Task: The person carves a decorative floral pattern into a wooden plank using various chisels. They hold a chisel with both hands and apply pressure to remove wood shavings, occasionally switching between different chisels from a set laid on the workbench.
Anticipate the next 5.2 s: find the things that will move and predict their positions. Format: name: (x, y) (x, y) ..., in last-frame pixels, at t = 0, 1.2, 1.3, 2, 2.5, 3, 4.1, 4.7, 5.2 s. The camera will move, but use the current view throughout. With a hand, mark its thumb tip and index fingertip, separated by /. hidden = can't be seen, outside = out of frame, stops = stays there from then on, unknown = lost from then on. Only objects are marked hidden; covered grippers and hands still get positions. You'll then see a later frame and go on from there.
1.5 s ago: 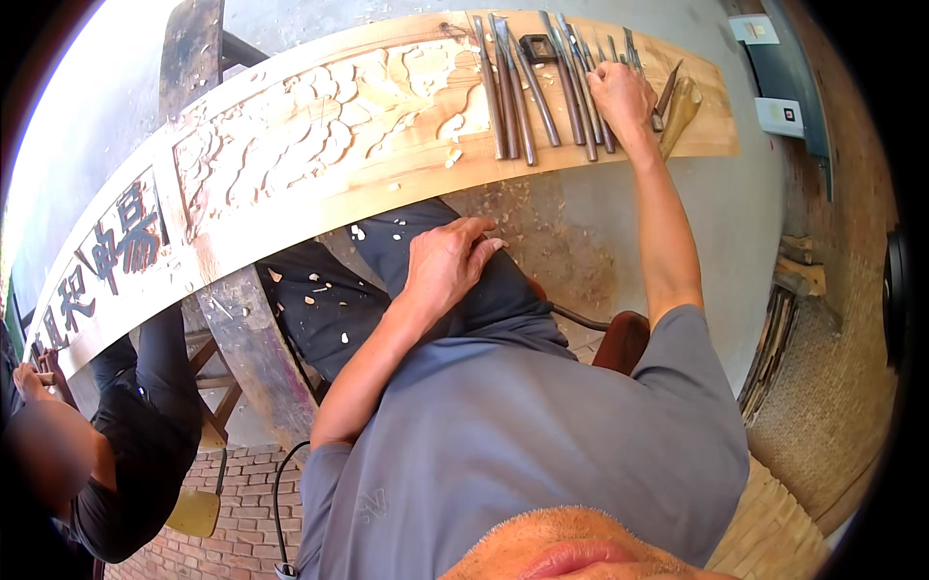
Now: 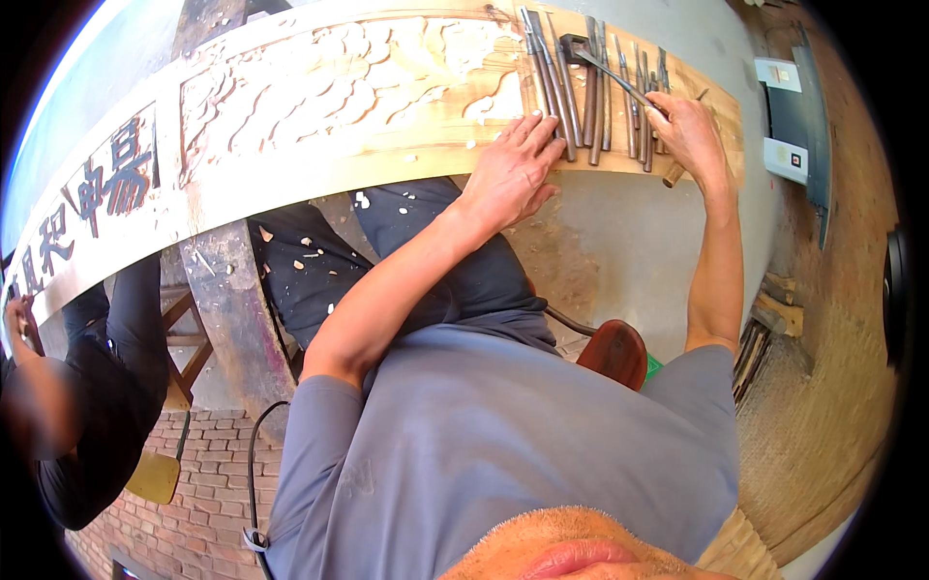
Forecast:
wide flat chisel with brown wooden handle: (639, 96) (559, 128) (553, 128) (508, 122) (482, 56) (472, 55) (466, 45) (469, 66) (470, 65)
left hand: (548, 186)/(560, 137) (481, 184)/(470, 157) (476, 188)/(467, 160) (510, 124)/(494, 96) (497, 70)/(472, 49) (495, 67)/(466, 51) (492, 49)/(453, 47) (499, 75)/(463, 66) (499, 73)/(464, 67)
right hand: (654, 108)/(652, 102) (534, 132)/(528, 158) (531, 131)/(519, 153) (561, 162)/(558, 131) (549, 59)/(530, 43) (535, 49)/(517, 37) outside outside/(546, 30) (758, 38)/outside

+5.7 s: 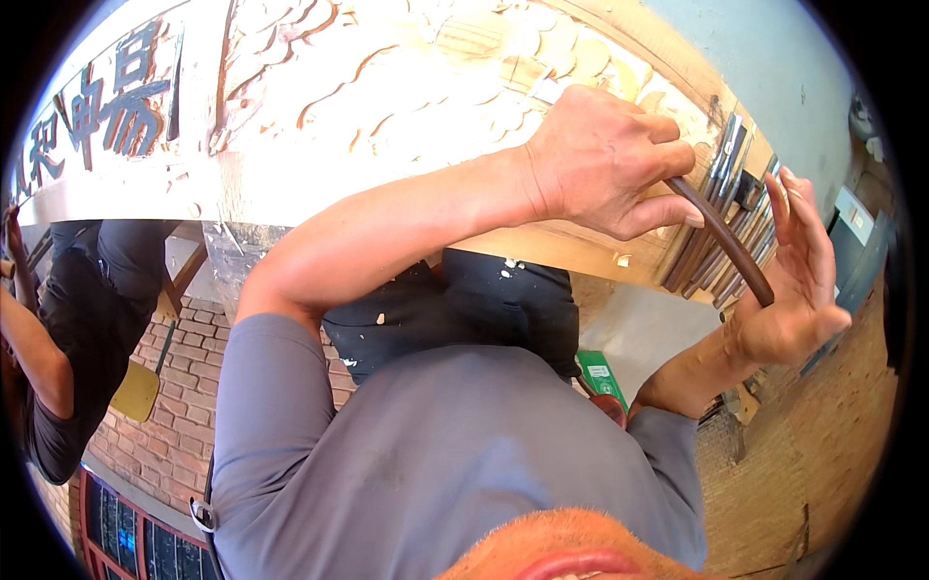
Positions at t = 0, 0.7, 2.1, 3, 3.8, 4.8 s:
wide flat chisel with brown wooden handle: (660, 171) (632, 217) (603, 240) (651, 202) (624, 229) (615, 223)
left hand: (691, 211)/(653, 169) (637, 285)/(624, 222) (646, 263)/(603, 231) (674, 216)/(642, 187) (650, 264)/(616, 220) (656, 247)/(609, 219)
right hand: (851, 332)/(790, 185) (641, 302)/(654, 269) (618, 316)/(631, 283) (693, 261)/(698, 231) (649, 303)/(655, 272) (632, 303)/(641, 274)

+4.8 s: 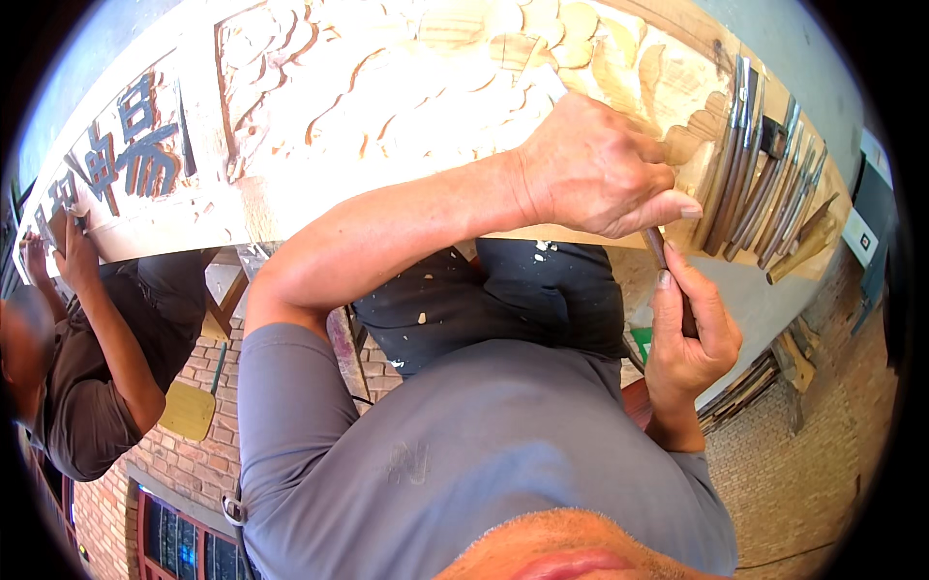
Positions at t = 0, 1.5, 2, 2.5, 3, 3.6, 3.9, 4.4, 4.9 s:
wide flat chisel with brown wooden handle: (636, 191) (664, 158) (675, 162) (738, 290) (836, 217) (831, 196) (834, 190) (393, 152) (362, 206)
left hand: (683, 211)/(629, 188) (703, 185)/(662, 154) (694, 199)/(693, 162) (687, 284)/(706, 240) (520, 162)/(520, 142) (543, 149)/(524, 92) (602, 196)/(593, 122) (425, 284)/(409, 125) (368, 306)/(370, 172)
right hand: (667, 274)/(671, 242) (716, 217)/(717, 196) (756, 276)/(764, 227) (755, 296)/(752, 278) (841, 210)/(833, 197) (837, 185)/(829, 178) (822, 175)/(820, 164) (321, 214)/(400, 168) (333, 292)/(339, 237)

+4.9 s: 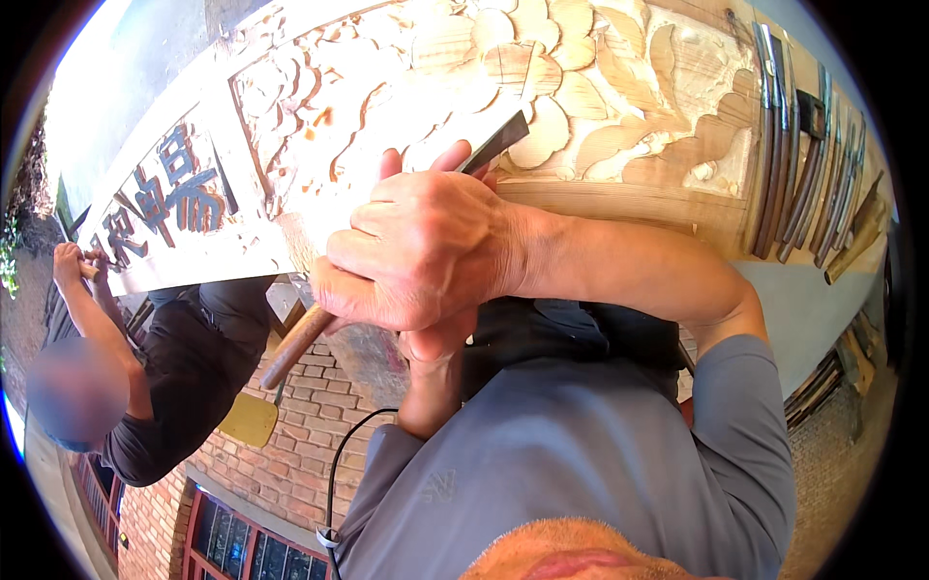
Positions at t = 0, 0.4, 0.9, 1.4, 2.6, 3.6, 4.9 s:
wide flat chisel with brown wooden handle: (385, 239) (396, 227) (397, 231) (394, 222) (393, 203) (407, 220) (384, 179)
left hand: (392, 336)/(399, 201) (408, 309)/(415, 186) (433, 303)/(433, 187) (437, 298)/(434, 187) (454, 276)/(442, 178) (499, 284)/(480, 193) (493, 234)/(461, 164)
right hand: (360, 322)/(362, 272) (377, 331)/(383, 261) (367, 325)/(386, 251) (364, 325)/(383, 242) (367, 309)/(388, 226) (386, 316)/(392, 242) (348, 278)/(385, 193)

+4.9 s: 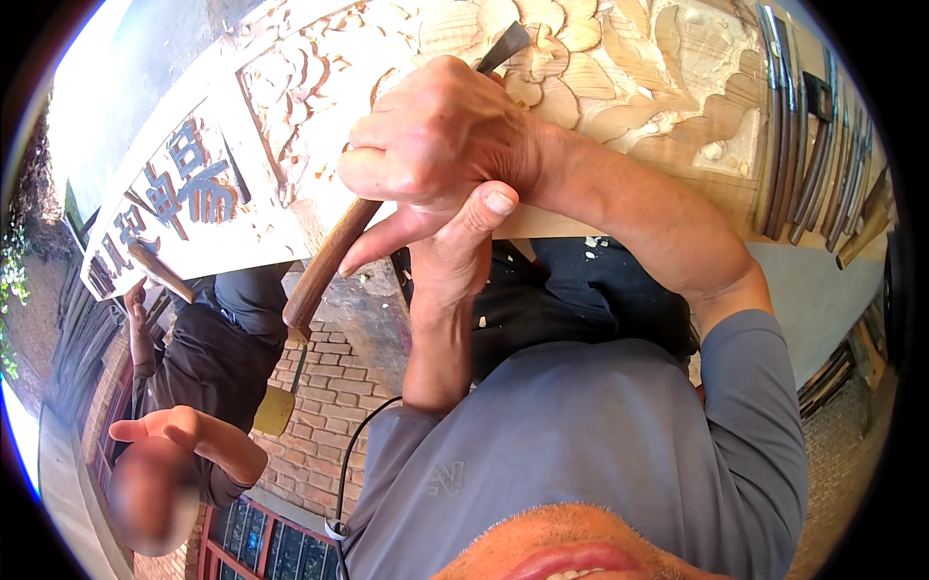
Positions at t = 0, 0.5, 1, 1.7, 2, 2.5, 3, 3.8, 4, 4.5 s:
wide flat chisel with brown wooden handle: (395, 162) (388, 172) (349, 98) (337, 28) (623, 192) (692, 285) (709, 308) (778, 261) (758, 271) (697, 284)
left hand: (505, 214)/(471, 146) (509, 196)/(468, 130) (482, 130)/(428, 78) (462, 98)/(386, 19) (582, 184)/(510, 98) (607, 116)/(560, 61) (624, 143)/(617, 114) (614, 160)/(616, 158) (640, 214)/(639, 209) (673, 316)/(666, 313)
right hand: (363, 260)/(397, 176) (365, 268)/(412, 185) (283, 197)/(355, 107) (242, 103)/(353, 49) (561, 187)/(588, 186) (663, 271)/(673, 265) (682, 285)/(692, 280) (778, 248)/(762, 227) (766, 257)/(741, 241) (695, 298)/(703, 281)

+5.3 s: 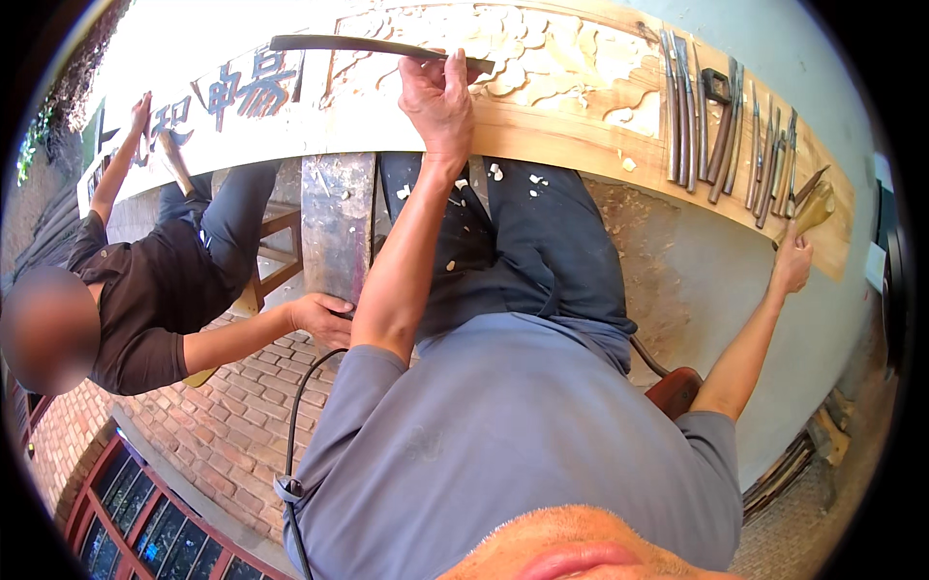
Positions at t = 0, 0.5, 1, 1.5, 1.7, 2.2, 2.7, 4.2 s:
wide flat chisel with brown wooden handle: (395, 49) (407, 29) (440, 22) (477, 27) (500, 28) (512, 23) (509, 27) (424, 22)
wooden mallet: (810, 213) (810, 218) (809, 220) (825, 240) (845, 260) (832, 99) outside (672, 108)
left hand: (457, 51)/(443, 56) (476, 42)/(455, 36) (481, 41)/(464, 39) (501, 38)/(482, 40) (508, 42)/(491, 44) (514, 40)/(498, 44) (511, 40)/(494, 42) (484, 36)/(461, 36)
right hand: (791, 222)/(804, 239) (792, 225)/(802, 238) (792, 226)/(805, 238) (823, 249)/(820, 247) (857, 248)/(855, 245) unknown

